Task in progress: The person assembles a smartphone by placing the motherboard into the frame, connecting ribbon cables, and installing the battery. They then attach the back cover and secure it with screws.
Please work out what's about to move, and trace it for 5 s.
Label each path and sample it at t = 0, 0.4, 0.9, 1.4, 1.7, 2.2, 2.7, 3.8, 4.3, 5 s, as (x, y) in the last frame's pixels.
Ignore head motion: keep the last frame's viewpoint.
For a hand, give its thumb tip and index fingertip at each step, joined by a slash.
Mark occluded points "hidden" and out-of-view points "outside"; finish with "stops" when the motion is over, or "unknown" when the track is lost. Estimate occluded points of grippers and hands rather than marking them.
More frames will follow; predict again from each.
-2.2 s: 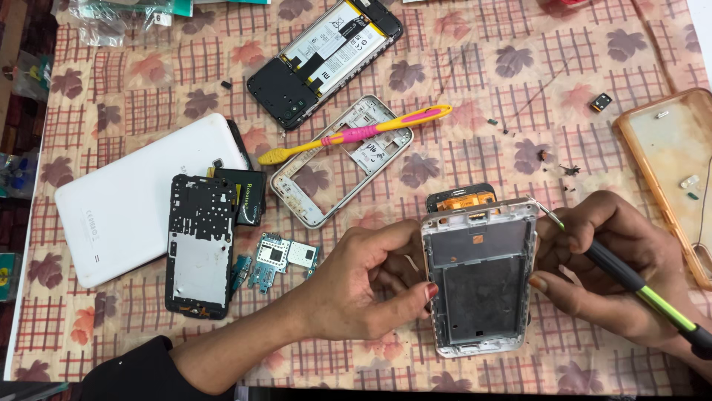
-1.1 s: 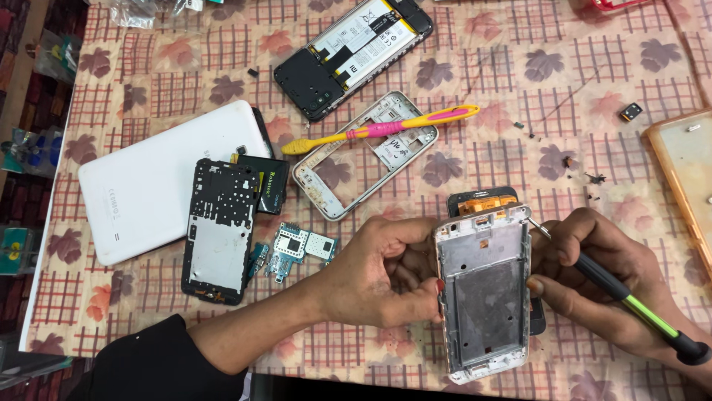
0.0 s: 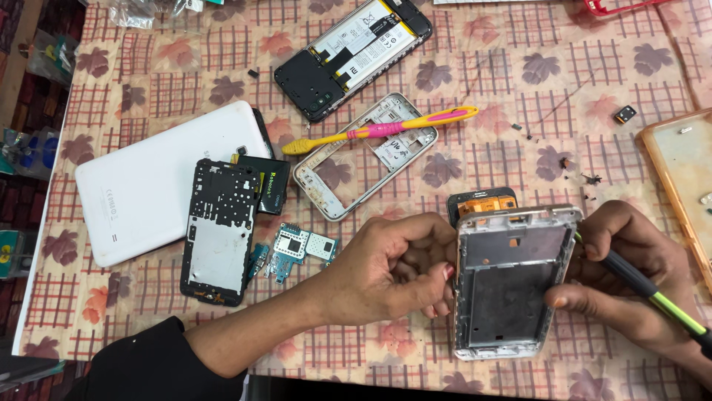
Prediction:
black and green screwdriver: (651, 293) (657, 273) (672, 286) (689, 315) (569, 391) (585, 344) (606, 343) (644, 270) (625, 303) (636, 233)
grey metal phone chassis with white rim: (511, 283) (507, 262) (501, 264) (493, 274) (440, 276) (473, 271) (487, 282) (488, 291) (487, 328) (485, 252)
left hand: (448, 275)/(455, 265) (448, 259)/(454, 249) (446, 254)/(447, 251) (441, 249)/(443, 242) (423, 245)/(445, 204) (425, 280)/(459, 218) (414, 293)/(475, 239) (443, 284)/(461, 249) (455, 314)/(481, 270) (433, 253)/(430, 214)
right hand: (559, 291)/(595, 260) (572, 263)/(602, 249) (581, 267)/(614, 250) (589, 297)/(625, 283) (513, 386)/(513, 374) (516, 299)/(554, 290) (541, 297)/(570, 319) (562, 249)/(596, 219) (543, 268)/(558, 265) (590, 221)/(596, 213)

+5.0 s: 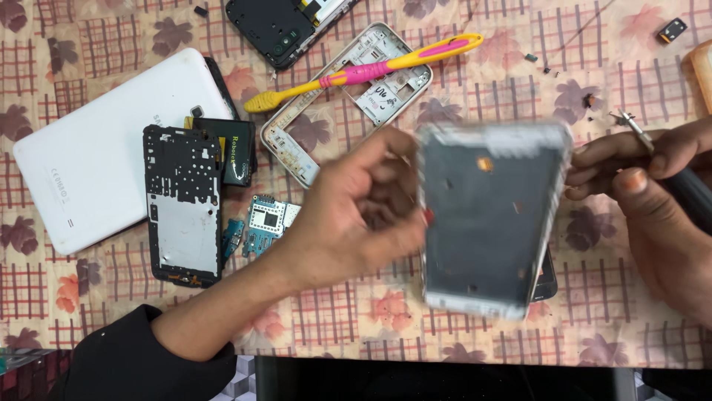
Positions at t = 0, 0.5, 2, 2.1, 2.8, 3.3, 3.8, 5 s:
black and green screwdriver: (681, 187) outside outside outside (655, 283) (648, 283) (651, 297) outside
grey metal phone chassis with white rim: (489, 221) (451, 172) hidden hidden hidden hidden outside outside
white phone mid-frame with cutouts: (346, 102) (346, 102) (346, 102) (346, 102) (346, 102) (346, 102) (346, 102) (374, 51)
left hand: (427, 225)/(424, 177) (404, 182)/(394, 119) (398, 344)/(404, 344) (404, 336)/(414, 338) outside outside outside (366, 84)/(334, 79)
right hand: (622, 173)/(631, 163) (626, 165)/(648, 155) (607, 285)/(643, 290) (600, 282)/(631, 288) (571, 246)/(561, 244) (565, 247)/(557, 248) (579, 300)/(560, 278) outside

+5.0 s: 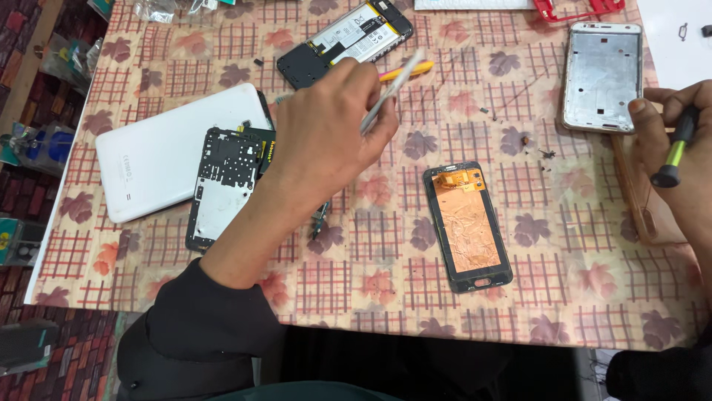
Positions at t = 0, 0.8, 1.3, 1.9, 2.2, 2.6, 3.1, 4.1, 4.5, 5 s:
black and green screwdriver: (680, 139) (643, 169) (671, 208) (509, 293) (588, 264) (592, 234) (595, 226) (608, 222) (598, 228) (585, 237)
grey metal phone chassis with white rim: (603, 78) (612, 62) (493, 137) (453, 151) (450, 149) (476, 163) (492, 161) (510, 167) outside (651, 28)
white phone mid-frame with cutouts: (392, 91) (380, 158) (383, 146) stops
copper-backed phone display: (467, 226) (467, 226) (467, 226) (479, 228) (523, 243) (498, 204) (503, 181) (515, 185) (654, 30) (571, 106)
left hand: (385, 109)/(364, 105) (358, 109)/(337, 108) (450, 139)/(448, 115) (403, 92)/(417, 126) (396, 89)/(416, 118) (421, 110)/(444, 147) (465, 194)/(464, 150) (472, 195)/(480, 159) (292, 106)/(268, 62) (223, 166)/(213, 118)
right hand: (636, 107)/(662, 121) (630, 117)/(647, 138) (594, 149)/(616, 174) (470, 265)/(519, 248) (532, 279)/(567, 241) (519, 209)/(576, 200) (520, 184)/(581, 195) (547, 185)/(602, 171) (589, 180)/(642, 171) (553, 170)/(608, 168)

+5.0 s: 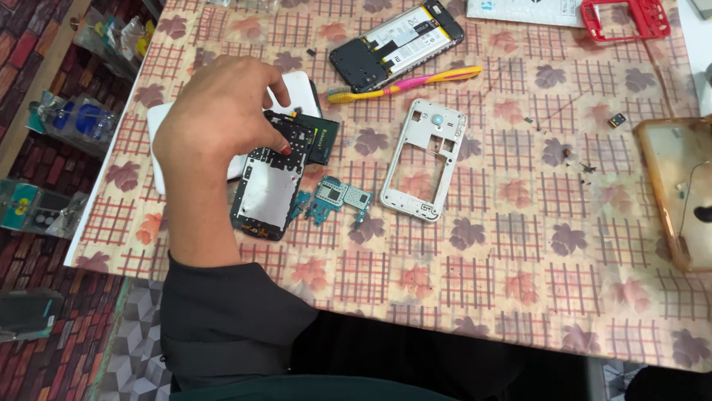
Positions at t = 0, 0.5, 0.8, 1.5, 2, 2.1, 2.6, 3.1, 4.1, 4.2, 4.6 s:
black and green screwdriver: (629, 247) (617, 253) (597, 303) (625, 261) (592, 268) (598, 269) (659, 306) (659, 290) (659, 259) (700, 255) (660, 246)
grey metal phone chassis with white rim: (692, 73) (691, 101) stops
copper-backed phone display: (628, 125) (548, 186) (519, 219) (523, 215) (523, 215) (523, 215) (523, 215) (523, 215) (523, 215) (523, 215) (491, 222)
black phone chassis with silver plate: (270, 178) (298, 178) (425, 168) (531, 198) (553, 200) (547, 204) (563, 203) (530, 215) (538, 224) (566, 212) (539, 223)
left hand: (280, 150)/(278, 104) (323, 148)/(332, 111) (409, 117)/(408, 87) (496, 196)/(499, 188) (492, 207)/(503, 173) (492, 202)/(500, 180) (470, 186)/(485, 172) (472, 176)/(504, 154) (459, 180)/(470, 175) (461, 183)/(471, 176) (466, 195)/(467, 184)
right hand: (599, 184)/(657, 184) (579, 198)/(636, 203) (558, 267)/(587, 255) (550, 264)/(599, 227) (556, 253)/(597, 237) (550, 260)/(601, 235) (589, 263)/(620, 241) (566, 313)/(583, 305) (585, 214)/(621, 217) (605, 203)/(648, 200) (575, 210)/(615, 212)

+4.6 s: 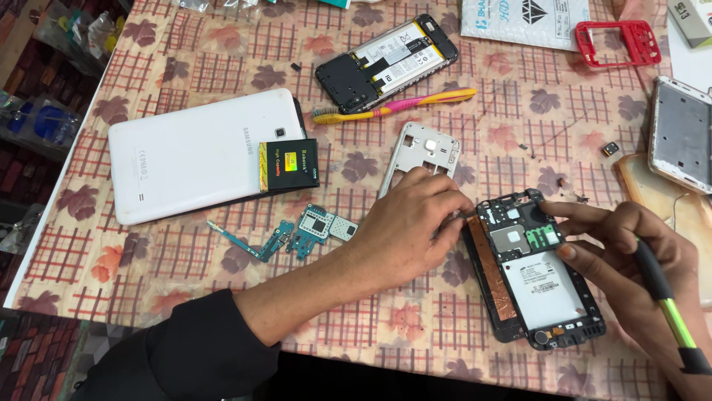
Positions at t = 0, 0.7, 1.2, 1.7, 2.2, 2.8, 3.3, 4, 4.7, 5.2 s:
black and green screwdriver: (661, 292) (655, 288) (642, 288) (620, 296) (586, 311) (582, 338) (580, 329) (562, 335) (565, 332) (541, 321)
black phone chassis with silver plate: (538, 268) (539, 265) (532, 267) (524, 266) (513, 270) (514, 267) (512, 269) (503, 278) stops
left hand: (459, 226)/(460, 212) (461, 230)/(461, 217) (462, 230)/(461, 218) (468, 237)/(475, 222) (457, 228)/(474, 215) (464, 232)/(480, 218) (465, 230)/(476, 219) (456, 233)/(472, 214) (462, 235)/(468, 223) (471, 239)/(468, 223)
right hand: (572, 245)/(614, 252) (567, 242)/(609, 250) (561, 246)/(597, 252) (553, 253)/(587, 257) (534, 267)/(571, 273) (508, 337)/(556, 305) (517, 344)/(554, 300) (496, 324)/(541, 297) (498, 322)/(543, 293) (509, 373)/(528, 285)

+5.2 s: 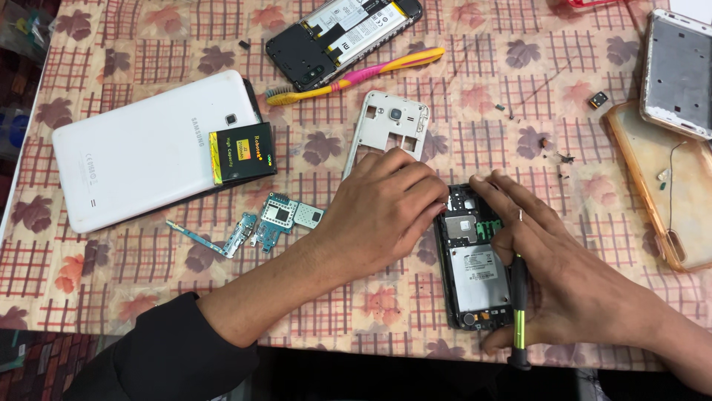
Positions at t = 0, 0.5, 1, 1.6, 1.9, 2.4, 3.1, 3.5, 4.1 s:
black and green screwdriver: (518, 292) (547, 293) (535, 290) (519, 293) (526, 295) (522, 298) (559, 261) (626, 263) (625, 246)
blue motherboard with silver shields: (289, 215) (289, 215) (289, 215) (289, 215) (289, 215) (289, 215) (297, 218) (389, 196) (480, 204)
left hand: (440, 213)/(436, 196) (438, 209)/(441, 187) (429, 208)/(444, 184) (439, 213)/(437, 199) (435, 207)/(437, 195) (427, 210)/(433, 194) (285, 228)/(286, 194) (403, 217)/(399, 183) (438, 209)/(451, 194)
right hand: (489, 346)/(503, 256) (501, 340)/(531, 252) (493, 337)/(523, 248) (483, 344)/(510, 256) (497, 348)/(508, 259) (496, 349)/(487, 251) (509, 248)/(530, 215) (554, 219)/(561, 215) (528, 192)/(570, 211)

